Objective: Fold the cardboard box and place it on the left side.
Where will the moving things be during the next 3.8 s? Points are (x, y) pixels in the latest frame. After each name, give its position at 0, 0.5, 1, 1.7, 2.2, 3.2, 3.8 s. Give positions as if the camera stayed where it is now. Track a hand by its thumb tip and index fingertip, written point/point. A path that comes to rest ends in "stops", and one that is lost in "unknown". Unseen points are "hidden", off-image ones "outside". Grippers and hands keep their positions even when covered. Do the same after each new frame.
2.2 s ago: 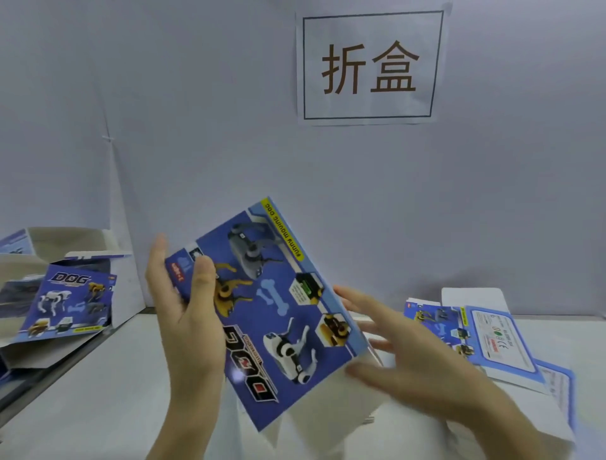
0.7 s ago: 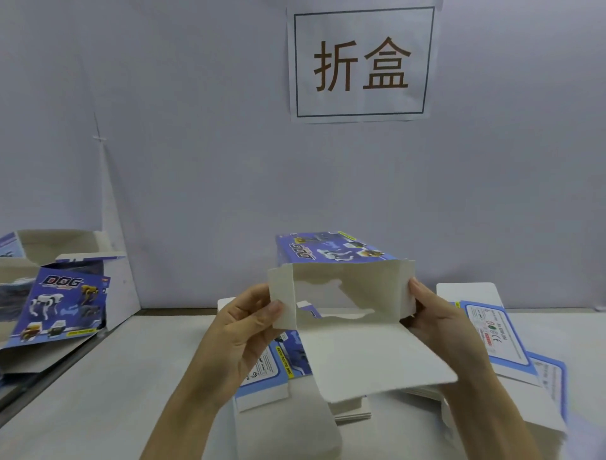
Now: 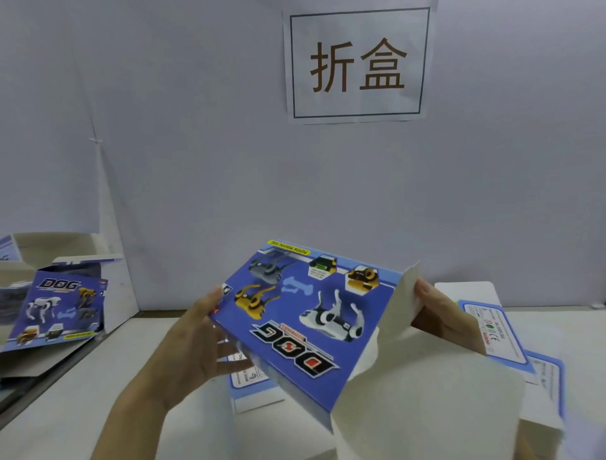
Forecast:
blue robot dog cardboard box: (306, 281) (284, 275) (294, 275) (305, 309) (211, 251) outside outside
blue robot dog cardboard box: (258, 381) (258, 381) (258, 381) (258, 381) (258, 381) (282, 349) (287, 322)

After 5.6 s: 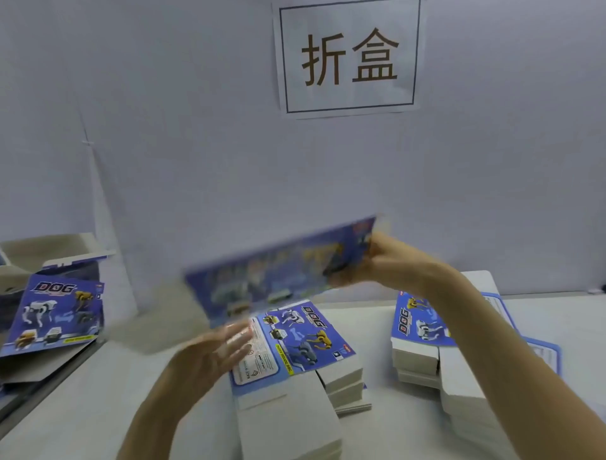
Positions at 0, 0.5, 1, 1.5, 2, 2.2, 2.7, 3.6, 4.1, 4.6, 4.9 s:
blue robot dog cardboard box: (279, 273) (294, 310) (310, 352) (299, 309) (303, 318) (302, 320) (314, 322) (330, 358) (321, 360) stops

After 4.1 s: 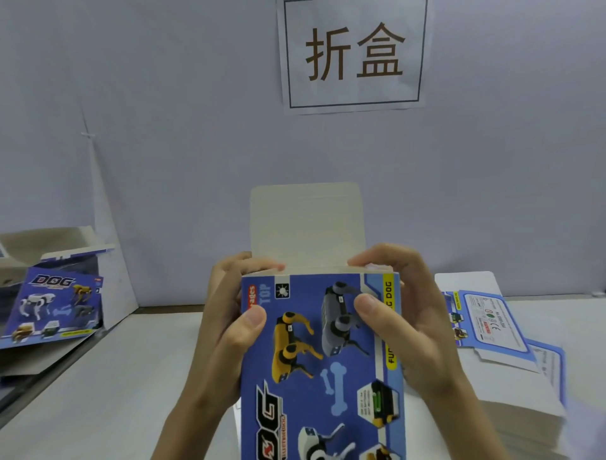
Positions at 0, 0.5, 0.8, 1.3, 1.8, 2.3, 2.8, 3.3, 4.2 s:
blue robot dog cardboard box: (322, 360) (317, 364) (320, 364) (342, 325) (343, 265) (331, 269) (325, 276) (317, 278) (322, 290)
left hand: (262, 311)/(284, 279) (273, 320)/(274, 288) (269, 314)/(280, 286) (295, 293)/(275, 217) (399, 368)/(288, 214) (359, 356)/(299, 222) (345, 335)/(320, 283) (313, 335)/(320, 282) (342, 341)/(330, 291)
right hand: (359, 296)/(358, 263) (361, 306)/(364, 289) (361, 297)/(361, 279) (417, 252)/(427, 238) (384, 274)/(420, 243) (351, 304)/(366, 278) (459, 232)/(538, 187) (419, 270)/(398, 230) (333, 302)/(340, 237)

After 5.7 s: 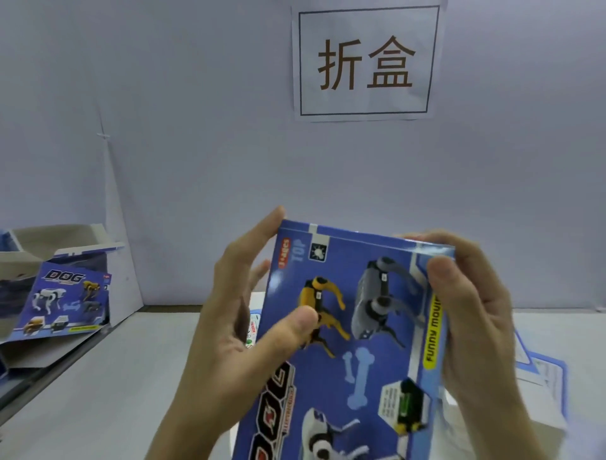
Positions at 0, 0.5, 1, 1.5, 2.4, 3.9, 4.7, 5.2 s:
blue robot dog cardboard box: (346, 341) (328, 358) (337, 355) (241, 313) (323, 291) (309, 248) (285, 315) (201, 267)
left hand: (319, 308)/(280, 211) (272, 291)/(261, 279) (279, 293)/(273, 288) (140, 269)/(145, 275) (255, 287)/(268, 272) (299, 315)/(322, 301) (221, 339)/(232, 316) (148, 308)/(151, 316)
right hand: (433, 255)/(415, 247) (400, 266)/(376, 264) (394, 264)/(373, 261) (339, 336)/(319, 307) (385, 286)/(367, 280) (304, 336)/(305, 331) (402, 278)/(377, 278) (318, 359)/(312, 363)

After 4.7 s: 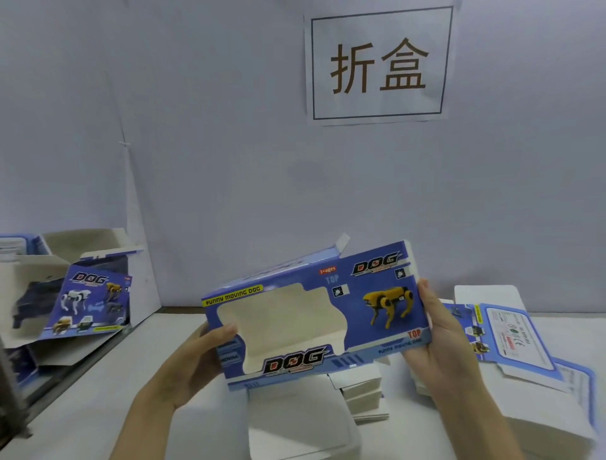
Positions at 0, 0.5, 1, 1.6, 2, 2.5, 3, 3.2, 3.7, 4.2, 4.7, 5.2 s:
blue robot dog cardboard box: (308, 318) (238, 270) (43, 216) stops
blue robot dog cardboard box: (303, 394) (303, 394) (303, 394) (299, 348) (302, 330) (324, 315) (325, 266) (312, 254) (340, 256) (309, 261) (325, 300) (347, 339)
left hand: (240, 340)/(249, 318) (169, 309)/(173, 317) (205, 258)/(216, 250) (261, 341)/(259, 337) (277, 320)/(277, 304) (315, 333)/(276, 288) (313, 337)/(291, 258) (308, 319)/(276, 251) (319, 292)/(301, 264) (312, 292)/(285, 280) (297, 322)/(296, 324) (306, 319)/(310, 317)
right hand: (419, 281)/(393, 281) (334, 362)/(328, 365) (299, 411)/(290, 382) (349, 360)/(358, 372) (346, 353)/(345, 341) (380, 305)/(380, 296) (351, 323)/(376, 255) (341, 320)/(354, 268) (395, 287)/(423, 247) (360, 309)/(369, 267) (375, 306)/(366, 299) (397, 291)/(385, 295)

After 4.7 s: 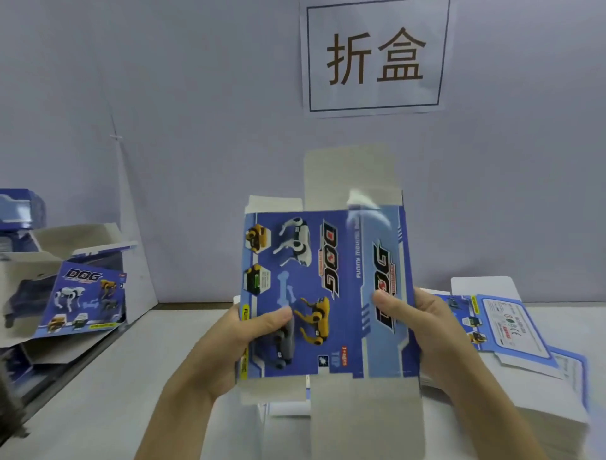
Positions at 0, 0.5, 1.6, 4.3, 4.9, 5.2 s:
blue robot dog cardboard box: (327, 292) (348, 331) (336, 274) (333, 264) (352, 278) (335, 277)
left hand: (298, 315)/(297, 317) (306, 312)/(310, 310) (314, 297)/(343, 294) (381, 355)/(300, 199) (385, 356)/(330, 221) (378, 326)/(334, 254)
right hand: (376, 298)/(365, 291) (398, 282)/(385, 287) (316, 348)/(347, 284) (371, 291)/(362, 268) (457, 249)/(529, 190) (447, 254)/(478, 194)

